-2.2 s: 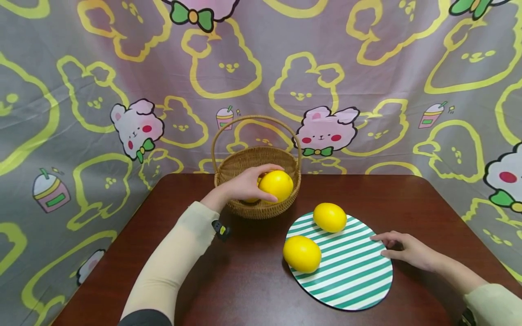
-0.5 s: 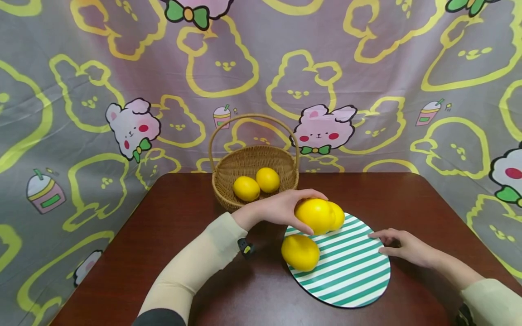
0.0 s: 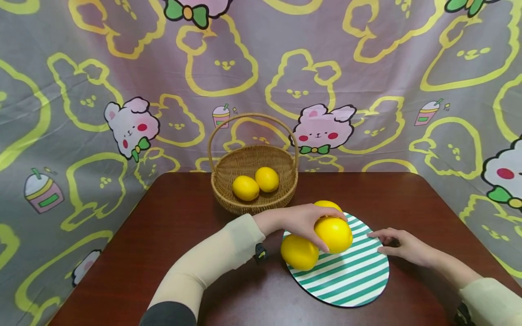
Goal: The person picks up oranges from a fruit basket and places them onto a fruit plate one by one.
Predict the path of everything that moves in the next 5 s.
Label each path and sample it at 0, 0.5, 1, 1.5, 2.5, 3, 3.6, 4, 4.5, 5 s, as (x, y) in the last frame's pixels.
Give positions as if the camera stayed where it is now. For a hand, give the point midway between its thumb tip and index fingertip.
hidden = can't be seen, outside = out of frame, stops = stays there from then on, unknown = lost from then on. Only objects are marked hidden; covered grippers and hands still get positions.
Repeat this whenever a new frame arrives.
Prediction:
yellow citrus fruit: (333, 235) (339, 244) (336, 248) (342, 248) (340, 242) stops
left hand: (339, 236) (344, 246) (341, 249) (339, 244) (316, 230) (300, 216) (268, 189) (257, 183) stops

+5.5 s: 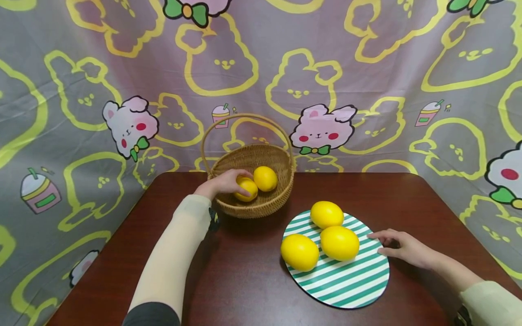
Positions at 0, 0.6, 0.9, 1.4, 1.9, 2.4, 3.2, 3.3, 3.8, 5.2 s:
yellow citrus fruit: (245, 189) (246, 196) (245, 198) (247, 200) (253, 192) (257, 187) (278, 189) (281, 193) (298, 212) (335, 251)
left hand: (251, 186) (251, 193) (251, 197) (252, 200) (258, 194) (262, 187) (284, 188) (287, 191) (304, 212) (340, 253)

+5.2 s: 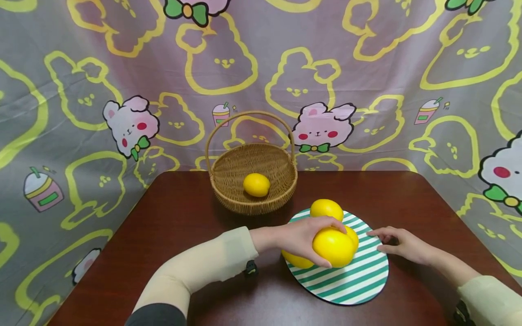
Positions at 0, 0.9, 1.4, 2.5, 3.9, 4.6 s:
yellow citrus fruit: (334, 248) (342, 274) (342, 277) (338, 273) stops
left hand: (338, 250) (347, 279) (347, 282) (340, 275) (306, 227) (280, 197)

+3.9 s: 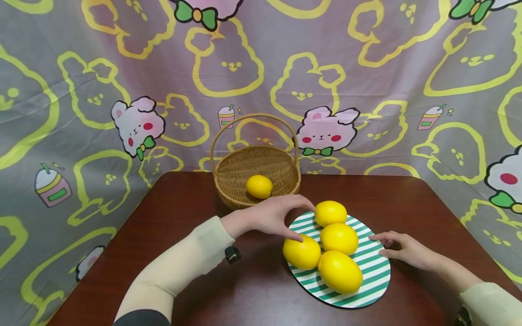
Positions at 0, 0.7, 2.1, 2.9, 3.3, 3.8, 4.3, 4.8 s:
yellow citrus fruit: (259, 187) (259, 187) (260, 187) (261, 187) (261, 188) (261, 196) stops
left hand: (309, 228) (283, 198) (264, 184) (265, 186) (264, 189) (264, 195) stops

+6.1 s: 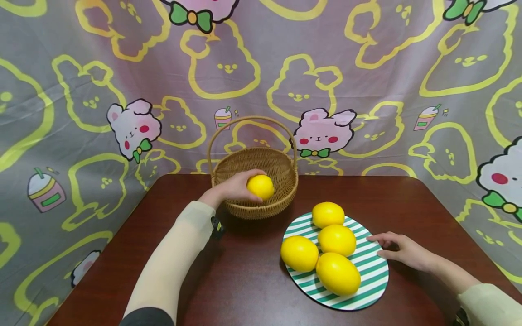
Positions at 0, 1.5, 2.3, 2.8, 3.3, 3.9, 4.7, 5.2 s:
yellow citrus fruit: (260, 187) (304, 204) (355, 229) (377, 250) (377, 260) (372, 264) (372, 264) (375, 252)
left hand: (264, 188) (311, 206) (360, 232) (379, 252) (379, 260) (376, 264) (374, 262) (358, 248)

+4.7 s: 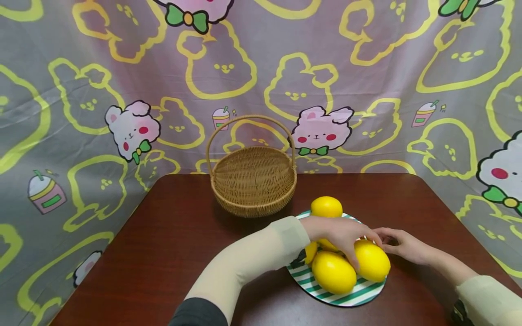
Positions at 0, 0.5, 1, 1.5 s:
yellow citrus fruit: (371, 261) (373, 249) stops
left hand: (372, 259) (356, 245) (327, 237) (296, 235)
right hand: (372, 242) (372, 243) (372, 239) (373, 232)

